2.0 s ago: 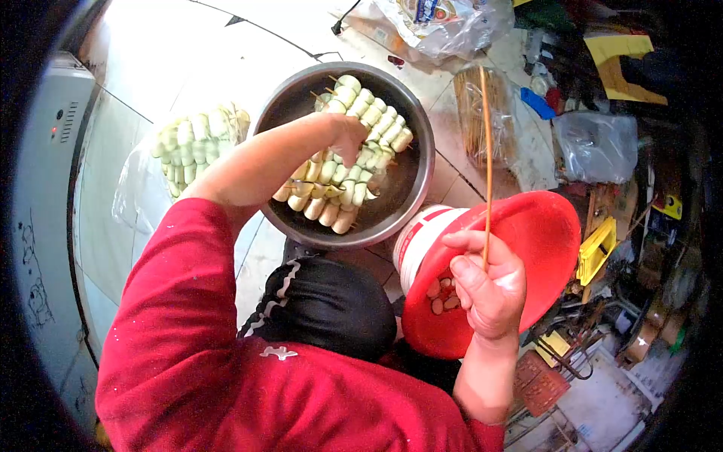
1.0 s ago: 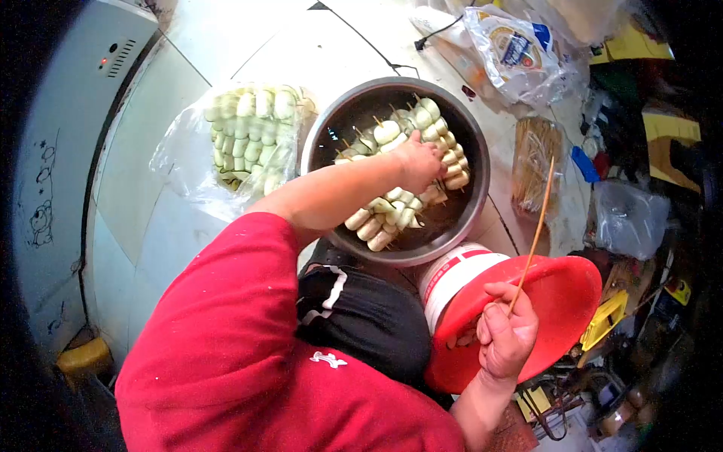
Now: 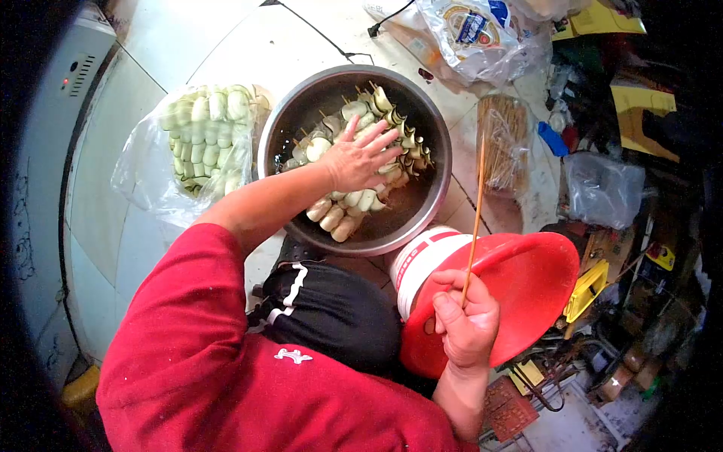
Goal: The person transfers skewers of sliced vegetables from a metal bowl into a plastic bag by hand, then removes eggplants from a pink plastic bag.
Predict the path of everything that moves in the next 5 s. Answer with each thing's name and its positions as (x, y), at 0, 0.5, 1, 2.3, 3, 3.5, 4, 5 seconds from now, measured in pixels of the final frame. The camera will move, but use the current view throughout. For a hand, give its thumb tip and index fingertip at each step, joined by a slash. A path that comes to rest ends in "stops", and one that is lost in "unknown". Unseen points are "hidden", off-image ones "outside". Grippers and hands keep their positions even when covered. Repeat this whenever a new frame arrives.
bare wooden skewer: (478, 217) (478, 212) (473, 229) (469, 233) (459, 252) (514, 332) (468, 388) (426, 358)
left hand: (383, 181)/(398, 148) (399, 158)/(413, 129) (368, 180)/(382, 151) (354, 195)/(360, 160) (338, 211)/(354, 181) (345, 198)/(355, 183) (389, 267)/(406, 244) (221, 352)/(217, 344)
right hand: (438, 296)/(439, 277) (439, 292)/(440, 273) (433, 305)/(434, 286) (427, 312)/(430, 291) (420, 323)/(424, 301) (471, 359)/(465, 350) (436, 406)/(434, 397) (430, 382)/(444, 366)

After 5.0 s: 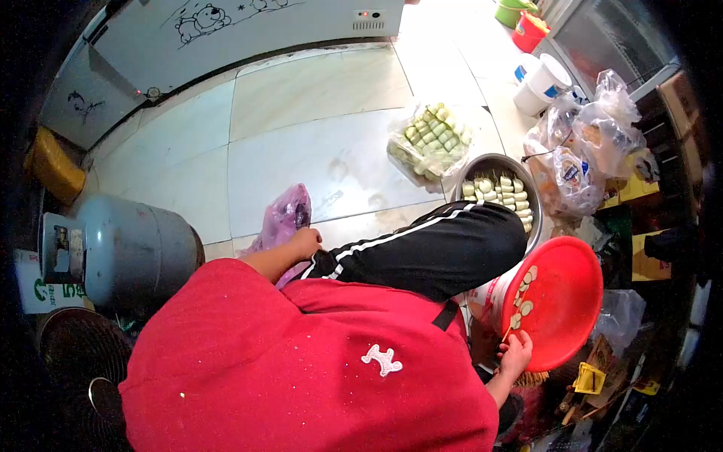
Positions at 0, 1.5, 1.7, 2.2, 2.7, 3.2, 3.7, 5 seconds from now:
bare wooden skewer: (516, 313) (533, 310) (535, 304) (536, 285) stops
left hand: (319, 249)/(318, 243) (341, 140)/(341, 125) (412, 123)/(400, 101) (432, 111)/(428, 111) (420, 92)/(422, 92) (431, 75)/(432, 72) (429, 73)/(431, 71) (439, 89)/(439, 81)
right hand: (514, 335)/(522, 330) (519, 338)/(527, 332) (512, 319)/(519, 313) (471, 193)/(476, 179) (441, 168)/(440, 156) (468, 170)/(467, 163) (456, 176)/(457, 168) (514, 191)/(527, 190)

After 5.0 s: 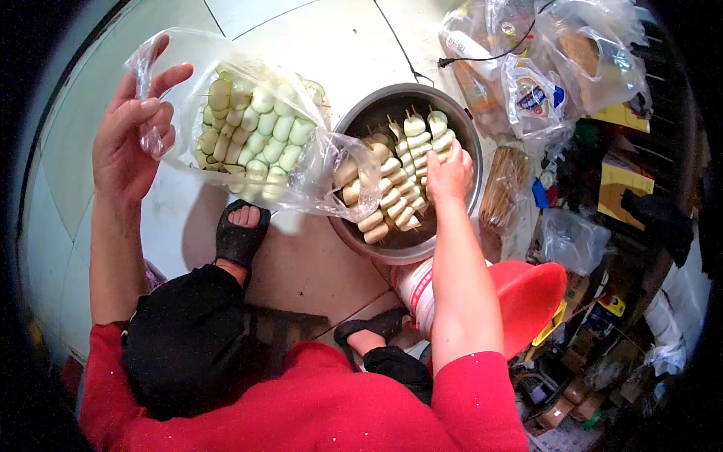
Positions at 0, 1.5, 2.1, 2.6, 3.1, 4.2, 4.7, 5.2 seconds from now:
clear plastic bag of vegetable skewers: (251, 130) (266, 133) (270, 144) (266, 142) (266, 140) (275, 141) (285, 140) (287, 146)
large metal bowl: (404, 173) (403, 173) (396, 189) (390, 202) stops
left hand: (153, 101)/(171, 46) (195, 85)/(213, 45) (193, 86)/(209, 47) (185, 89)/(203, 49) (198, 95)/(214, 58) (208, 99)/(224, 62) (220, 101)/(226, 62) (231, 107)/(239, 72)
right hand: (433, 154)/(456, 142) (336, 219)/(339, 211) (359, 270)/(355, 255) (388, 288)/(385, 279) (397, 289)/(412, 281) (426, 266)/(438, 264) (396, 199)/(429, 188) (427, 236)/(445, 240)

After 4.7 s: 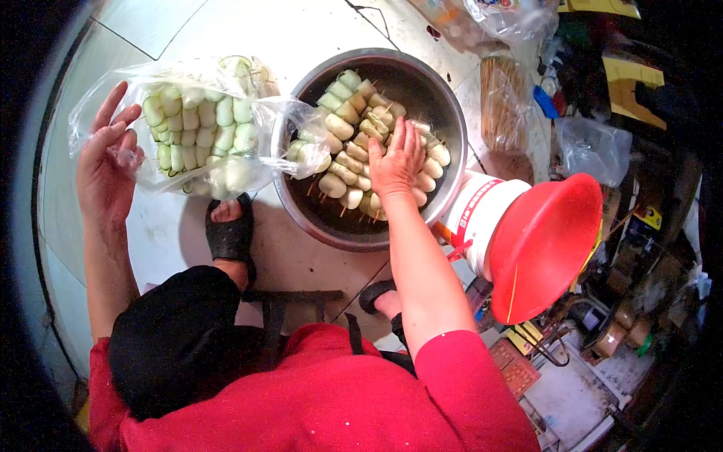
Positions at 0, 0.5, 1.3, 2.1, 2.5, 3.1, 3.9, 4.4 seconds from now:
clear plastic bag of vegetable skewers: (201, 127) (202, 132) (201, 132) (195, 134) (179, 138) (161, 146) (112, 168) (97, 160)
bunch of sliced vegetable skewers: (416, 172) (417, 181) (407, 181) (421, 194) (439, 191) (424, 186) (157, 101) (176, 169)
left hand: (120, 126)/(125, 88) (128, 126)/(136, 89) (131, 122)/(143, 92) (116, 124)/(128, 94) (104, 132)/(116, 100) (98, 171)/(100, 139) (52, 175)/(67, 150) (42, 181)/(59, 151)
right hand: (371, 143)/(405, 119) (421, 174)/(445, 174) (415, 171)/(403, 162) (420, 189)/(425, 180) (425, 192)/(440, 182) (406, 190)/(425, 179) (170, 152)/(166, 107) (188, 186)/(179, 156)

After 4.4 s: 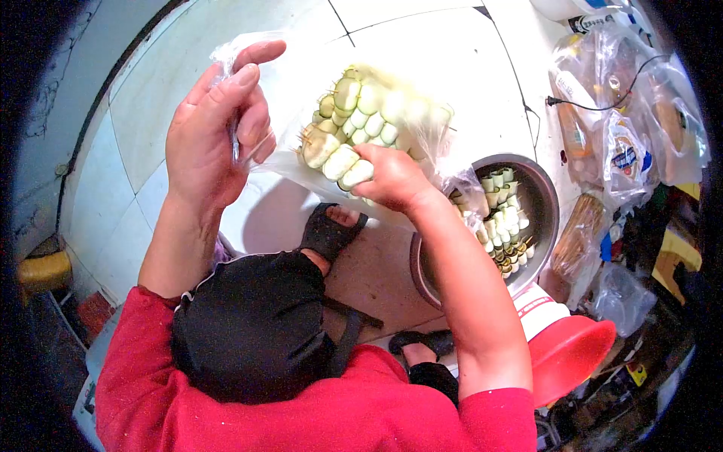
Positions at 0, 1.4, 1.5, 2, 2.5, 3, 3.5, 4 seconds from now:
clear plastic bag of vegetable skewers: (356, 124) (397, 163) (399, 163) (405, 165) (405, 164) (405, 163) (410, 164) (417, 164)
bunch of sliced vegetable skewers: hidden (493, 280) (497, 274) (493, 269) (494, 272) (490, 267) (492, 259) (496, 255)
left hand: (247, 67)/(281, 53) (271, 74)/(293, 53) (272, 76)/(292, 54) (295, 82)/(312, 60) (298, 89)/(317, 67) (305, 94)/(322, 74) (323, 99)/(337, 82) (342, 102)/(353, 87)
right hand: (358, 186)/(357, 152) (511, 258)/(527, 251) (513, 273)/(524, 270) (501, 276)/(502, 274) (510, 285)/(514, 277) (487, 278)/(495, 277) (487, 259)/(494, 253) (491, 254)/(491, 243)

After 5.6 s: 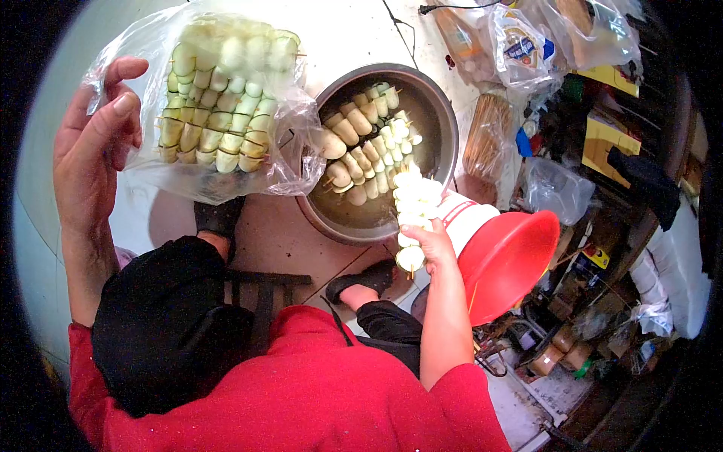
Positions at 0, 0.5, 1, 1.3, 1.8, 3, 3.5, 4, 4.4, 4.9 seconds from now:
clear plastic bag of vegetable skewers: (220, 104) (218, 102) (184, 104) (158, 101) (143, 88) (183, 95) (170, 105) (154, 95) (167, 78) (218, 98)
bunch of sliced vegetable skewers: (415, 215) (417, 222) (431, 212) (286, 140) (208, 119) (214, 129) stops
left hand: (123, 96)/(140, 65) (124, 107)/(138, 74) (88, 112)/(108, 85) (66, 93)/(94, 58) (67, 88)/(97, 59) (72, 82)/(98, 56) (66, 92)/(92, 62) (79, 94)/(105, 65) (86, 95)/(111, 66) (88, 89)/(114, 58)
right hand: (403, 226)/(414, 212) (402, 234)/(415, 219) (411, 234)/(431, 205) (308, 205)/(309, 125) (229, 143)/(218, 81) (326, 147)/(319, 132) (347, 178)/(353, 165) (210, 169)/(204, 114) (168, 159)/(175, 96) (384, 187)/(395, 176)

